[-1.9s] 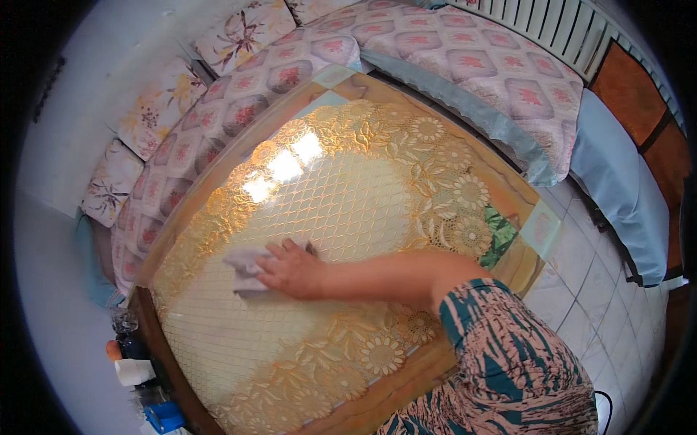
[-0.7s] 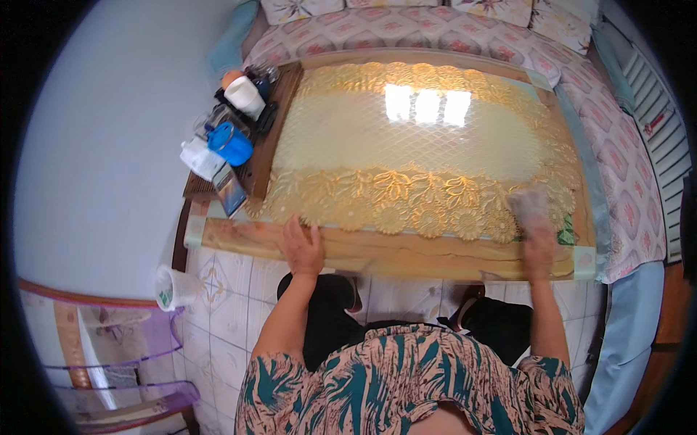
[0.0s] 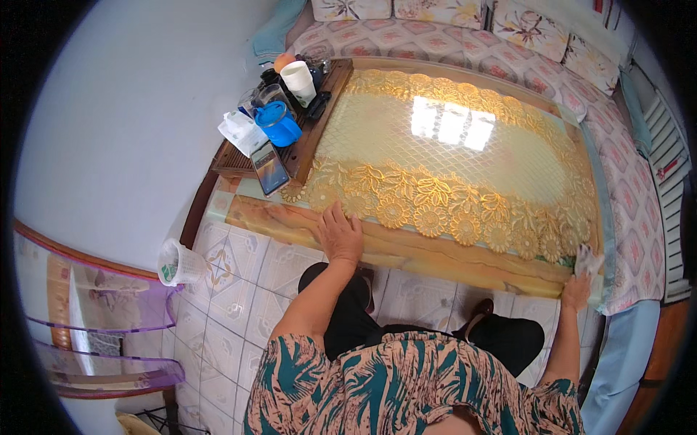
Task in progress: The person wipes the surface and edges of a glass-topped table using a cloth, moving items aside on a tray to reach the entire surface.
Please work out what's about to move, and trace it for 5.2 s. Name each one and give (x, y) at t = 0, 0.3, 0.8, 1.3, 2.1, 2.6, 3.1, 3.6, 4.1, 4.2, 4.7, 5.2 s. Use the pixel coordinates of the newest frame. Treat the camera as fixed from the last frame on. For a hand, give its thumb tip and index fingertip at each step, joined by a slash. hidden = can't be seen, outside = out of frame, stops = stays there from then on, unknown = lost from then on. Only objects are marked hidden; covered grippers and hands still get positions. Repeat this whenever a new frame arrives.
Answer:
light grey cleaning cloth: (587, 262) (534, 190) (456, 165) (470, 233) (428, 223) (378, 197) (393, 156) (524, 202) (589, 244) (579, 231) (558, 206) (572, 216)
left hand: (354, 218)/(337, 202) (356, 220)/(339, 203) (356, 222)/(338, 206) (355, 220)/(337, 203) (438, 247)/(413, 224) (374, 222)/(373, 201) (396, 174)/(393, 158) (446, 215)/(446, 200) unknown
right hand: (571, 275)/(580, 262) (529, 211)/(534, 195) (471, 192)/(465, 170) (478, 265)/(479, 241) (439, 248)/(441, 227) (513, 257)/(515, 247) (517, 261)/(530, 248) (505, 214)/(517, 199) (570, 255)/(581, 244) (558, 243)/(569, 230) (539, 220)/(547, 206) (553, 227)/(561, 215)

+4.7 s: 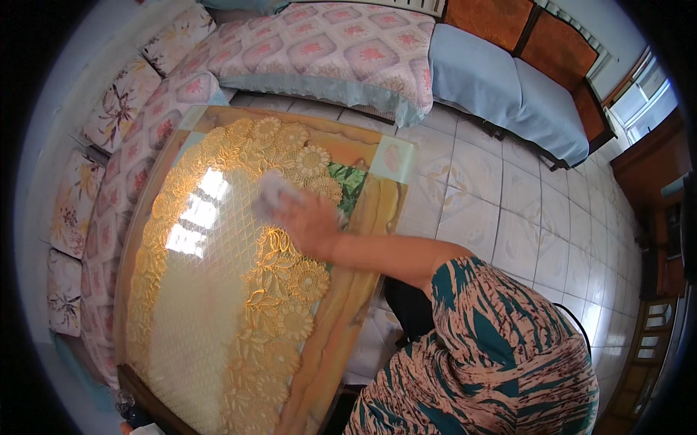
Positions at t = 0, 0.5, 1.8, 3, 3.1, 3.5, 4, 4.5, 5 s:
light grey cleaning cloth: (277, 199) (295, 176) (213, 175) (373, 162) (363, 162) (246, 370) (308, 233) (257, 384) (250, 434)
right hand: (288, 232)/(272, 219) (301, 213)/(289, 195) (235, 179)/(218, 177) (379, 195)/(366, 175) (366, 190)/(359, 166) (277, 367)/(254, 366) (321, 261)/(308, 239) (331, 331)/(321, 314) (377, 290)/(354, 264)

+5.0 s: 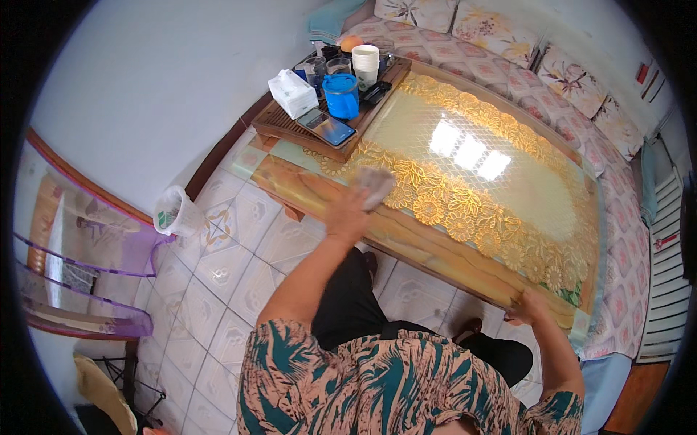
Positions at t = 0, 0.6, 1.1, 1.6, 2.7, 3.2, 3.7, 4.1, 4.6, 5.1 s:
light grey cleaning cloth: (374, 187) (249, 156) (247, 149) (250, 159) (337, 186) (366, 163) (375, 117) (425, 103) (573, 245) (376, 131)
left hand: (360, 212)/(363, 192) (255, 175)/(247, 163) (253, 168)/(249, 152) (254, 182)/(247, 167) (333, 217)/(333, 193) (371, 187)/(366, 165) (379, 135)/(372, 119) (428, 115)/(424, 107) (565, 248)/(573, 245) (372, 149)/(372, 134)
right hand: (506, 319)/(521, 301) (509, 327)/(528, 307) (508, 328)/(527, 310) (508, 327)/(526, 308) (504, 320)/(522, 305) (531, 284)/(546, 269) (528, 289)/(545, 271) (525, 293)/(543, 275) (525, 291)/(543, 274) (526, 286)/(544, 271)

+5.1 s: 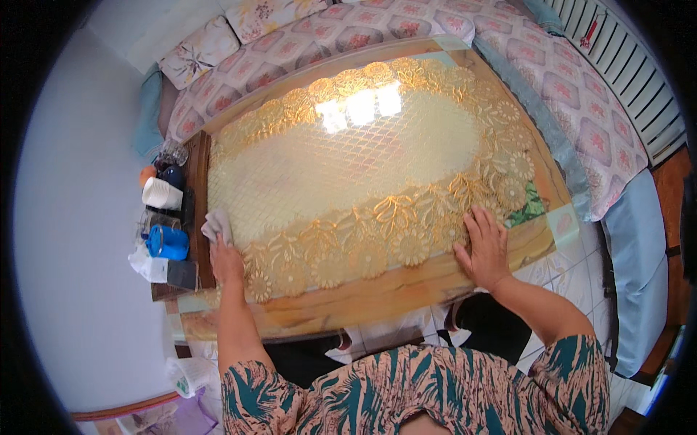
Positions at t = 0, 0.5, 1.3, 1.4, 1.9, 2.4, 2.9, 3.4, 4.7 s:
light grey cleaning cloth: (218, 228) (350, 242) (518, 218) (514, 220) (398, 201) (448, 205) (441, 152) (407, 219) (478, 158)
left hand: (228, 246)/(218, 233) (357, 268)/(343, 247) (325, 272)/(307, 255) (326, 272)/(307, 255) (316, 279)/(302, 260) (321, 279)/(304, 261) (323, 282)/(306, 264) (322, 284)/(304, 266) (318, 289)/(302, 269)
right hand: (457, 248)/(466, 215) (426, 262)/(423, 240) (507, 253)/(514, 235) (489, 254)/(498, 240) (414, 225)/(403, 213) (452, 242)/(452, 230) (453, 178)/(450, 165) (416, 255)/(408, 234) (476, 188)/(477, 170)

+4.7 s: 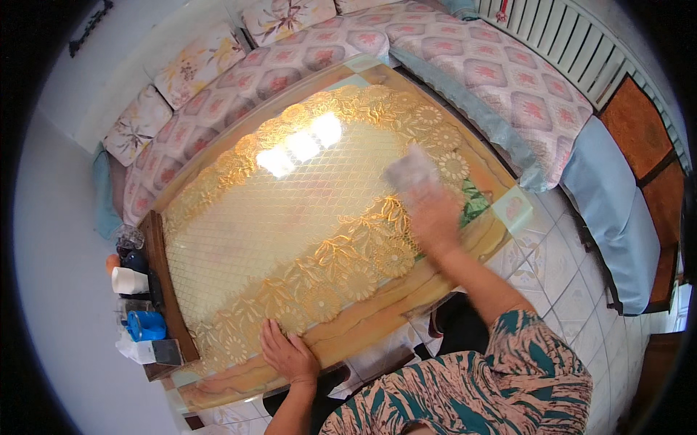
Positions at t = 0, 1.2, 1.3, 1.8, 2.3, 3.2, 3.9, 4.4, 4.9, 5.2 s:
light grey cleaning cloth: (412, 174) (353, 296) (418, 251) (329, 301) (456, 173) (300, 236) (344, 265) (280, 192) (495, 164) (473, 216)
left hand: (291, 337)/(271, 322) (289, 326)/(269, 312) (291, 323)/(271, 309) (293, 325)/(272, 312) (295, 328)/(273, 315) (293, 331)/(273, 318) (296, 332)/(273, 318) (298, 338)/(274, 324) (299, 333)/(277, 319) (301, 323)/(278, 310)
right hand: (417, 205)/(413, 186) (389, 312)/(373, 300) (437, 277)/(427, 259) (349, 324)/(336, 314) (461, 206)/(456, 182) (321, 259)/(306, 242) (364, 295)/(348, 279) (297, 209)/(286, 196) (487, 191)/(496, 170) (464, 247)/(469, 224)

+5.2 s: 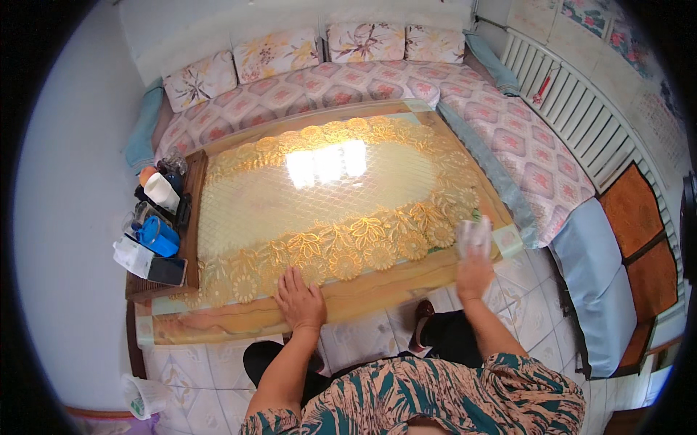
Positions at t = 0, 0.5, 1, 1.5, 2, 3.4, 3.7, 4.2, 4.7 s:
light grey cleaning cloth: (474, 238) (473, 242) (328, 267) (515, 236) (316, 239) (338, 279) (348, 282) (340, 287) (293, 281)
left hand: (311, 287)/(295, 269) (313, 286)/(297, 267) (309, 290)/(292, 270) (312, 292)/(296, 272) (312, 290)/(295, 272) (323, 324)/(304, 306) (322, 319)/(302, 304) (329, 296)/(322, 285) (306, 290)/(275, 275)
right hand: (462, 262)/(469, 243) (469, 269)/(470, 250) (350, 291)/(339, 276) (507, 247)/(517, 234) (329, 266)/(320, 252) (343, 311)/(346, 283) (363, 289)/(366, 266) (369, 291)/(364, 283) (368, 302)/(364, 295)

